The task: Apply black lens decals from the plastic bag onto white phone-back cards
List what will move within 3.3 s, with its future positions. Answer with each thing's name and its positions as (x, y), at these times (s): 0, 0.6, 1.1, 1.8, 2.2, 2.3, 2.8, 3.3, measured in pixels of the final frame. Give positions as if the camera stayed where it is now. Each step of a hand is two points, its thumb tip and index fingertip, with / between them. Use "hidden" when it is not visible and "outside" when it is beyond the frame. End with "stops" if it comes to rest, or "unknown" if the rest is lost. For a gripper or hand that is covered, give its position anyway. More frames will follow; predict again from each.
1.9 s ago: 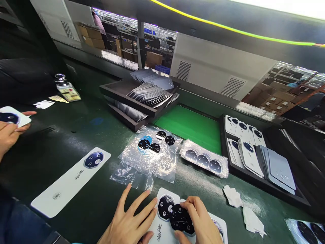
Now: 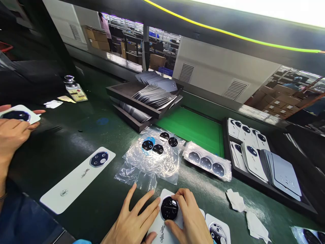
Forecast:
right hand: (175, 221)/(169, 201) (175, 221)/(168, 202) (173, 219)/(168, 200) (179, 220)/(169, 198) (180, 219)/(171, 202) (182, 219)/(173, 203) (187, 217)/(175, 207) (194, 230)/(179, 209)

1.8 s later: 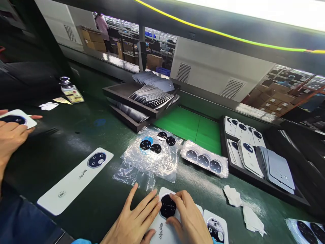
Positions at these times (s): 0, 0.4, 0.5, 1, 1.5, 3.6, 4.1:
left hand: (160, 225)/(163, 205) (161, 224)/(162, 206) (161, 223)/(162, 207) (162, 223)/(166, 203) (162, 224)/(166, 204) (170, 215)/(175, 197) (166, 225)/(165, 219)
right hand: (178, 217)/(168, 196) (178, 215)/(169, 199) (181, 215)/(171, 201) (185, 213)/(173, 204) (192, 226)/(177, 206) unknown

